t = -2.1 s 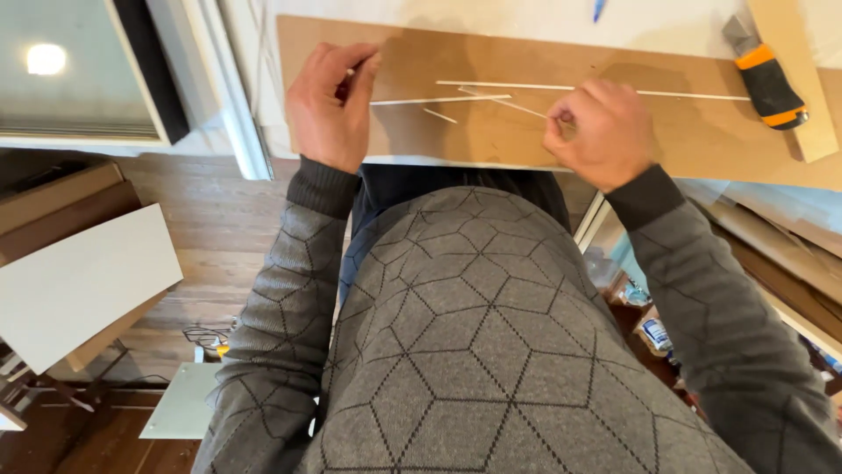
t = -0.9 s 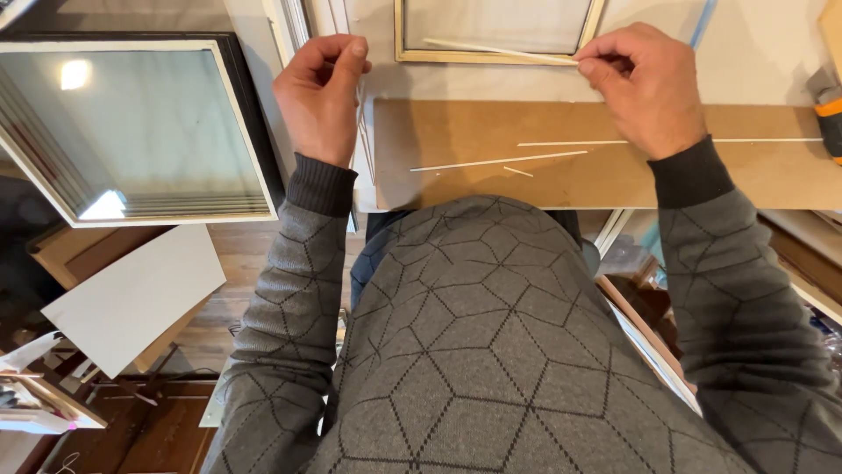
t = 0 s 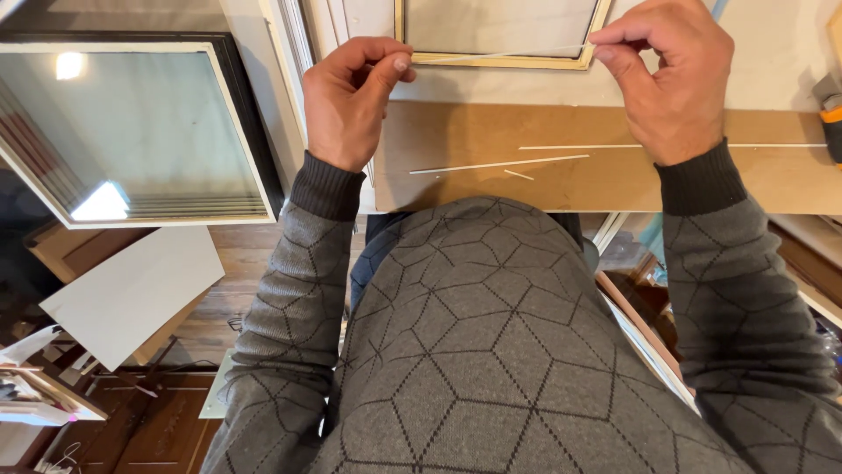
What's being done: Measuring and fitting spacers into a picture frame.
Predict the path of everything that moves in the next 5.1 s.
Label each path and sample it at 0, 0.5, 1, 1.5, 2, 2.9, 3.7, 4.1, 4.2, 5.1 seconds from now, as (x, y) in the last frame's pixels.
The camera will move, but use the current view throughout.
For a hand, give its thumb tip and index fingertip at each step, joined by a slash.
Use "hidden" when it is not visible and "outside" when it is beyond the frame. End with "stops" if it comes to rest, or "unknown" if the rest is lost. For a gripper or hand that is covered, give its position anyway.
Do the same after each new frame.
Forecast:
shorter white spacer strip: (503, 54) (506, 49) (502, 47) (511, 47) (514, 47) (513, 50) (570, 85) (541, 94) (529, 88) (491, 51)
left hand: (400, 58)/(405, 52) (408, 61)/(405, 55) (403, 55)/(398, 49) (396, 54)/(393, 48) (399, 51)/(394, 45) (402, 54)/(404, 43) (489, 126)/(492, 103) (495, 79)/(504, 54) (492, 75)/(500, 55) (378, 59)/(361, 52)
right hand: (615, 52)/(605, 44) (607, 50)/(616, 47) (606, 55)/(610, 41) (617, 50)/(625, 41) (621, 46)/(629, 37) (626, 49)/(622, 46) (582, 63)/(584, 53) (539, 85)/(533, 70) (531, 91)/(527, 75) (593, 58)/(593, 54)

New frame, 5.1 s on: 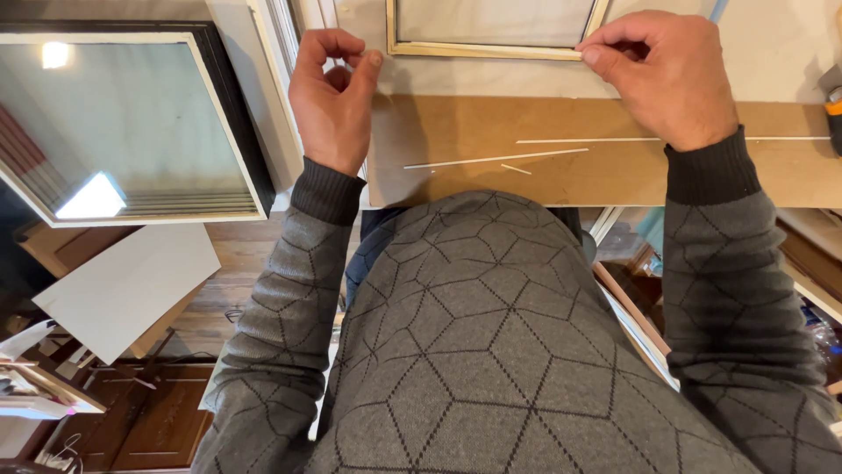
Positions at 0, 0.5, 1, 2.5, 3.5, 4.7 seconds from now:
shorter white spacer strip: (489, 47) (487, 50) (492, 66) stops
longer white spacer strip: (496, 158) (496, 158) (496, 158) (562, 204) (637, 229) (625, 72)
left hand: (374, 56)/(357, 49) (402, 57)/(398, 50) (393, 62)/(400, 60) (485, 204)/(479, 204) (579, 259)/(579, 250) (488, 84)/(471, 90)
right hand: (593, 54)/(593, 50) (581, 54)/(581, 50) (623, 45)/(626, 39) (621, 198)/(631, 193) (562, 256)/(562, 241) (744, 39)/(726, 45)

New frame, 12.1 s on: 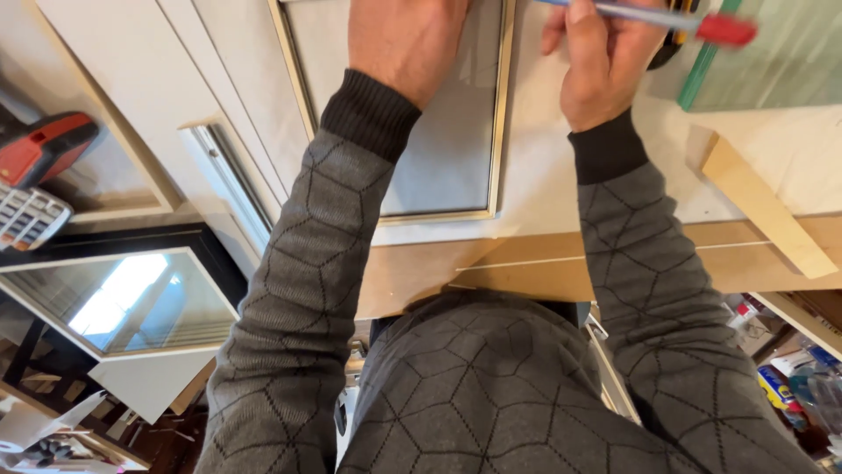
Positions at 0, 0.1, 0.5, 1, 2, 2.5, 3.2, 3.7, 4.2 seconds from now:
blue pen with red end: (645, 16) (626, 25) (608, 58) (600, 63) (595, 60) stops
right hand: (585, 2)/(589, 3) outside outside outside outside outside stops

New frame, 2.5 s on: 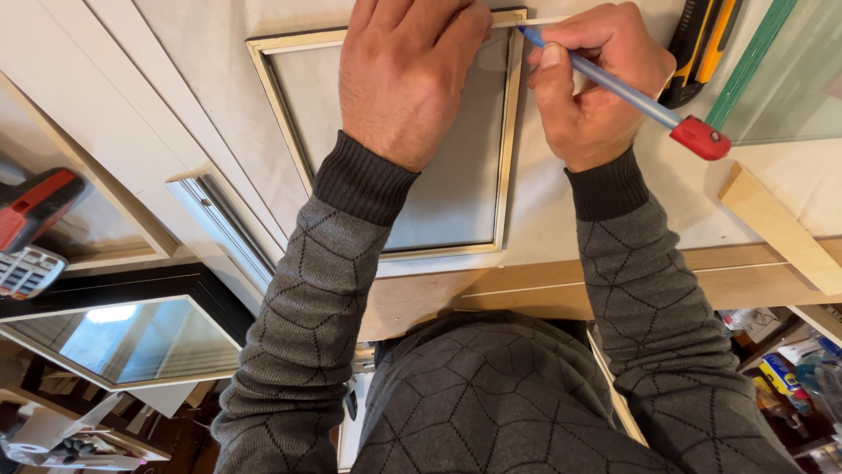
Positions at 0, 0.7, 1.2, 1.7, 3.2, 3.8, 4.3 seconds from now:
longer white spacer strip: (418, 36) (417, 33) (414, 34) (414, 34) (461, 177) (457, 244) (431, 270)
blue pen with red end: (624, 91) (621, 88) (618, 88) (617, 89) (656, 166) (657, 189) (683, 219)
left hand: (468, 41)/(469, 26) (466, 40)/(468, 25) (463, 41)/(464, 26) (462, 43)/(464, 28) (483, 250)/(479, 249) (461, 327)/(465, 322) (444, 336)/(442, 330)
right hand: (553, 34)/(558, 35) (551, 34)/(558, 31) (549, 32)/(553, 30) (546, 35)/(551, 33) (592, 210)/(600, 207) (656, 237)/(664, 238) (579, 305)/(586, 296)

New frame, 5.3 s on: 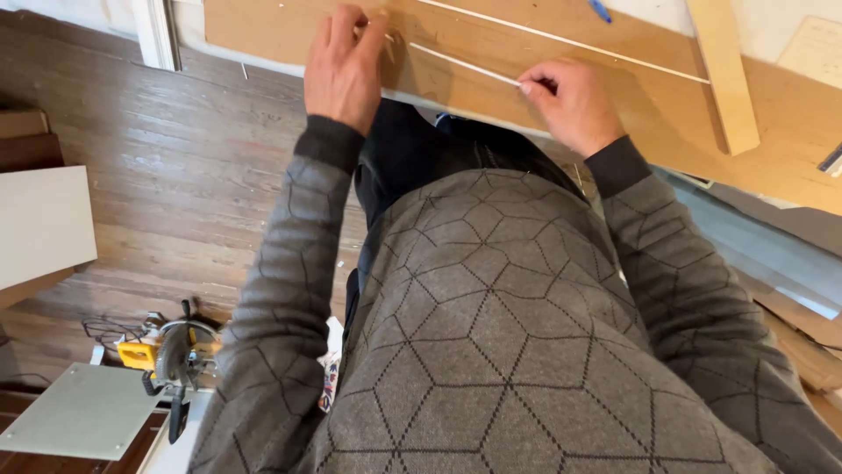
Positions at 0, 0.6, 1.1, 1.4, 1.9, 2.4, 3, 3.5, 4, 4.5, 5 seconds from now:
longer white spacer strip: (484, 71) (506, 79) (512, 84) (490, 75) (458, 60) stops
small white spacer offcut: (389, 37) (336, 7) outside hidden hidden hidden hidden hidden hidden hidden hidden
flat wooden block with angled end: (724, 63) (724, 63) (715, 34) (758, 23) (604, 92) (579, 75) stops
left hand: (376, 42)/(381, 18) (346, 12)/(347, 4) (427, 75)/(435, 65) (418, 56)/(423, 49) (447, 63)/(459, 45) (528, 83)/(538, 48) (519, 86)/(534, 51) (517, 83)/(530, 49) stops
right hand: (526, 84)/(528, 79) (547, 89)/(556, 87) (697, 56)/(731, 19) (715, 45)/(751, 5) (570, 100)/(584, 53) (578, 99)/(596, 65) (590, 107)/(611, 76) stops

